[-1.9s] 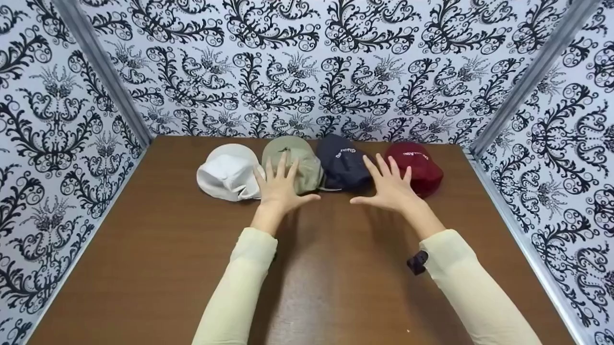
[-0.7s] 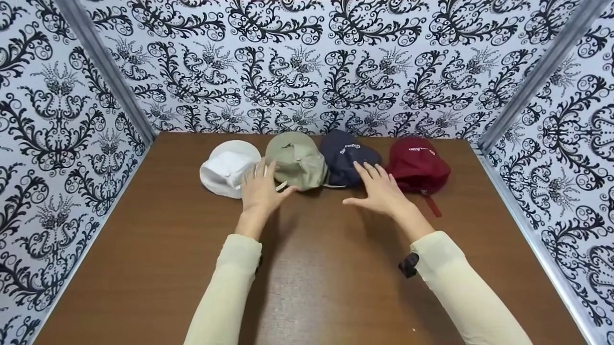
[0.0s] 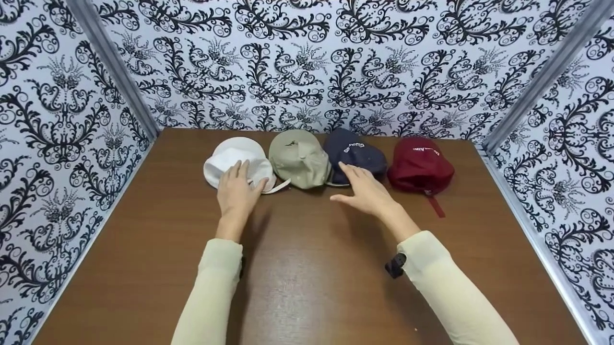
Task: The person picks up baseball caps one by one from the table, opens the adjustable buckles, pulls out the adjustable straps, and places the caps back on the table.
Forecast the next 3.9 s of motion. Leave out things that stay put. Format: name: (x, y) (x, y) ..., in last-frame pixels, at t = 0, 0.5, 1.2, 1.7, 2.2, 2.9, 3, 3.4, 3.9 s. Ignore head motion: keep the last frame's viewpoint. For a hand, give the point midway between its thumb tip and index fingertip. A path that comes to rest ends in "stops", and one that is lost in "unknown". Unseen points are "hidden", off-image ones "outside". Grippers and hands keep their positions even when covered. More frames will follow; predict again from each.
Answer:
left hand: (258, 172) (237, 176) (225, 186) (224, 191) (224, 192) (227, 193) stops
right hand: (336, 182) (329, 183) (312, 189) (295, 188) (286, 187) (280, 186) (279, 186) (276, 184) (265, 183)

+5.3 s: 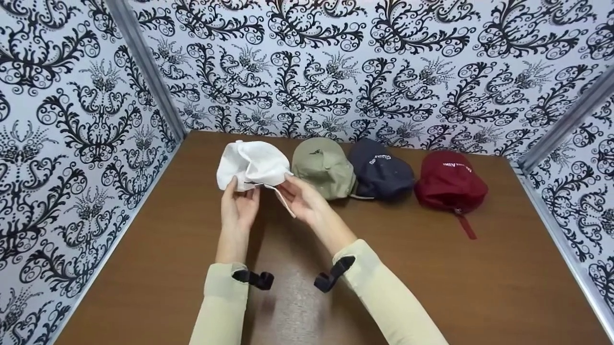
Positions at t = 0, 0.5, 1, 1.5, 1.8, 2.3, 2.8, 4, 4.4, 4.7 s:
white baseball cap: (252, 166) (269, 177) (302, 173) (334, 181) (345, 188) (350, 188) (354, 187) (353, 187) stops
left hand: (240, 179) (248, 167) (279, 166) (309, 172) (330, 181) (353, 189) (359, 170) (365, 199) (357, 200) (352, 201)
right hand: (285, 178) (299, 170) (330, 178) (360, 185) (369, 189) (372, 193) (382, 182) unknown

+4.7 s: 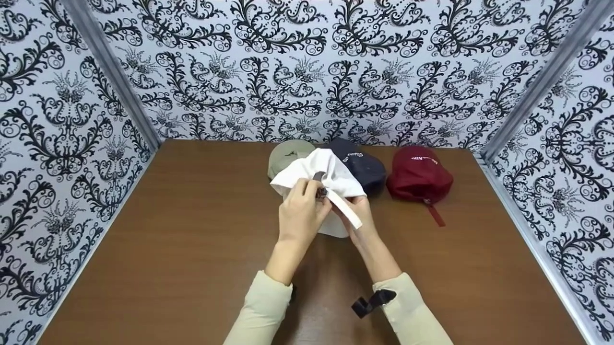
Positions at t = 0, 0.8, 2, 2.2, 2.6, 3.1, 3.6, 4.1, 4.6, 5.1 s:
left hand: (323, 195) (316, 193) (321, 189) (323, 188) (322, 185) (319, 185) (315, 184) (312, 184) stops

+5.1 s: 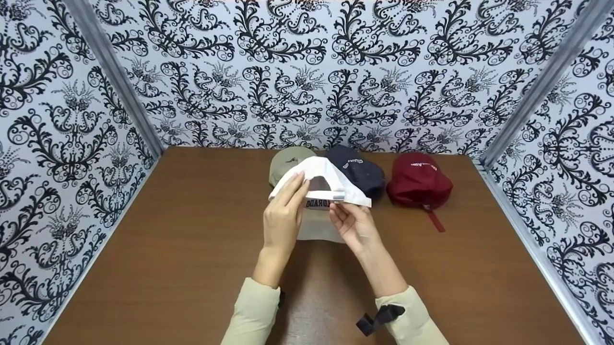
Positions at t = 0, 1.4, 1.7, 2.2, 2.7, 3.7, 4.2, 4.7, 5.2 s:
white baseball cap: (319, 194) (318, 195) (317, 195) (318, 197) (317, 198) (318, 200) (316, 198) (316, 199) (304, 212)
right hand: (341, 202) (343, 201) (343, 202) (343, 203) (343, 204) (343, 209) (344, 207) (342, 213) (330, 242)

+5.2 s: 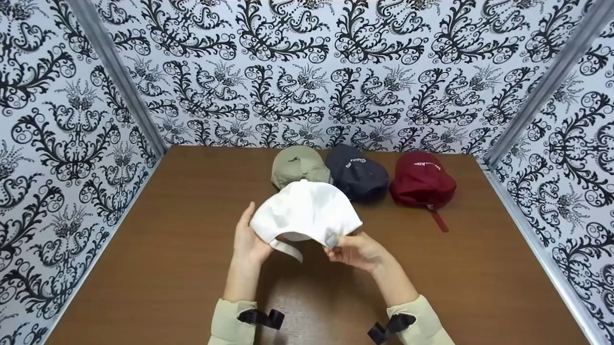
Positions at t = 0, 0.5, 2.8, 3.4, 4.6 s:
white baseball cap: (306, 212) (286, 215) (237, 184) stops
left hand: (268, 201) (246, 212) (226, 203) (212, 213) (279, 202)
right hand: (332, 242) (325, 245) (327, 227) (330, 225) (337, 217)

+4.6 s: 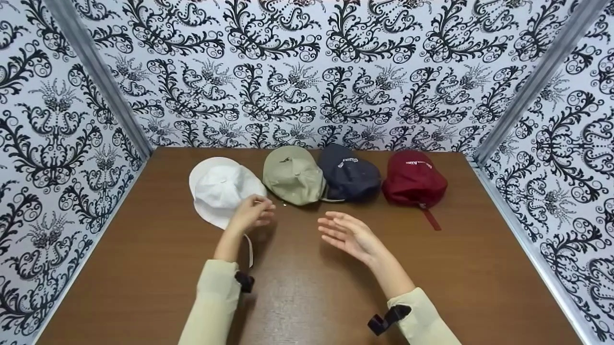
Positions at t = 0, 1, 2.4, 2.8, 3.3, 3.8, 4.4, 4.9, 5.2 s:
khaki baseball cap: (294, 175) (294, 175) (300, 180) (303, 187) (306, 191) (308, 191) (320, 193) (323, 197) (322, 198)
left hand: (271, 205) (285, 197) (296, 198) (297, 205) (295, 210) (299, 211) (323, 216) (332, 218) (330, 220)

